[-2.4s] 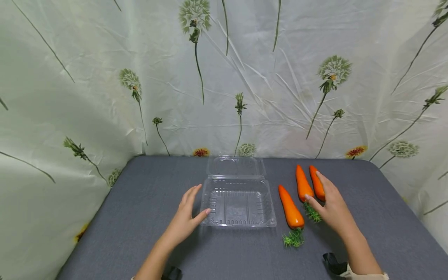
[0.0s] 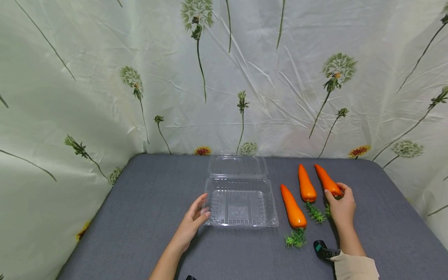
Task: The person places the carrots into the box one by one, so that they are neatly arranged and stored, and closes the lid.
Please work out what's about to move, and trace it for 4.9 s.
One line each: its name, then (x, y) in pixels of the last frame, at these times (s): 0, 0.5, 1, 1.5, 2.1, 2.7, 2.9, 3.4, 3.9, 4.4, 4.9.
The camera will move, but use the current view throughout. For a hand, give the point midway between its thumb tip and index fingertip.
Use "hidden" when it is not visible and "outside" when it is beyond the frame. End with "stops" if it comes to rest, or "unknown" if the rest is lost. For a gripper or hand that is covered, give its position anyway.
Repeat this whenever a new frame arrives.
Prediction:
orange carrot with green leaves: (328, 181) (326, 176) (318, 170) (301, 165) (275, 168) (250, 180) (245, 183) (236, 187) (236, 190) stops
right hand: (333, 188) (334, 182) (327, 177) (312, 172) (290, 175) (265, 182) (259, 184) (250, 187) (247, 189) (246, 192) (248, 193)

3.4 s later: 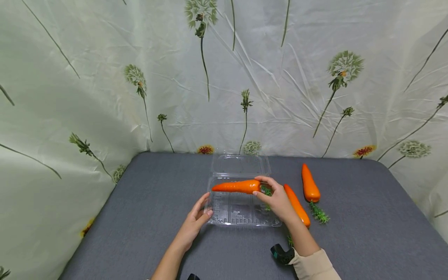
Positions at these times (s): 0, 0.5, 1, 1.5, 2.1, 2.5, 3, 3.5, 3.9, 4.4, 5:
right hand: (253, 187) (251, 188) (249, 191) (251, 192) (250, 192) (249, 190) (251, 186) (258, 183) (271, 181) (289, 181) (307, 185)

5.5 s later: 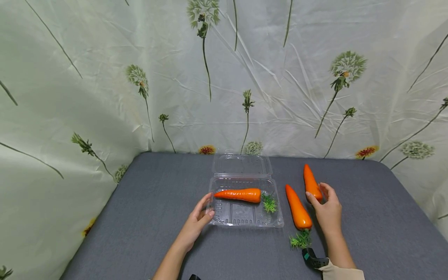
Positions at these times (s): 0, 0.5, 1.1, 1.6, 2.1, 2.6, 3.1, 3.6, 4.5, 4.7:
orange carrot with green leaves: (311, 184) (313, 185) (313, 185) (314, 183) (312, 179) (307, 177) (296, 175) (281, 178) (258, 187) (254, 189)
right hand: (314, 189) (315, 193) (316, 194) (318, 191) (318, 188) (315, 185) (308, 183) (293, 185) (273, 190) (270, 191)

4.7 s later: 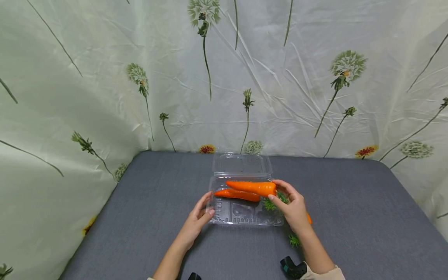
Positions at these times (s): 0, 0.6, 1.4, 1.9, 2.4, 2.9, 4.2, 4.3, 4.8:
orange carrot with green leaves: (255, 187) (243, 192) (239, 195) (240, 199) (241, 201) stops
right hand: (270, 189) (258, 189) (252, 190) (251, 196) (253, 201) (253, 203) (262, 187) (264, 187) (280, 187)

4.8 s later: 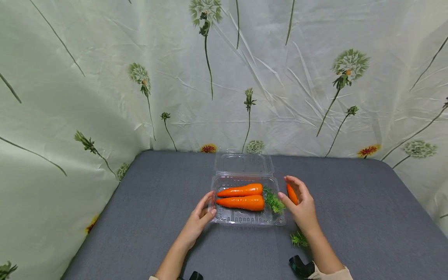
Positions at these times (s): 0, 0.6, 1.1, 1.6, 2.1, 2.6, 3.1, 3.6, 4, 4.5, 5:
orange carrot with green leaves: (293, 195) (293, 195) (293, 195) (293, 195) (301, 207) (302, 206) (302, 193) (297, 178) (283, 168) (264, 169) (250, 185)
right hand: (282, 187) (297, 196) (304, 205) (307, 213) (305, 214) (307, 213) (309, 203) (303, 191) (288, 182) (268, 182) (259, 197)

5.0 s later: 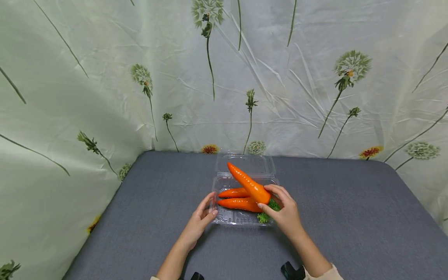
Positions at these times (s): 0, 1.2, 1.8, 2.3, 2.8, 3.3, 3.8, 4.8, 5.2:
orange carrot with green leaves: (251, 186) (247, 199) (245, 211) stops
left hand: (213, 203) (214, 203) (213, 203) (213, 203) (213, 200) (207, 176) (211, 162) (215, 161) (216, 156)
right hand: (260, 198) (258, 205) (255, 210) (255, 209) (269, 190) (280, 169) (275, 163) (273, 162) (276, 156)

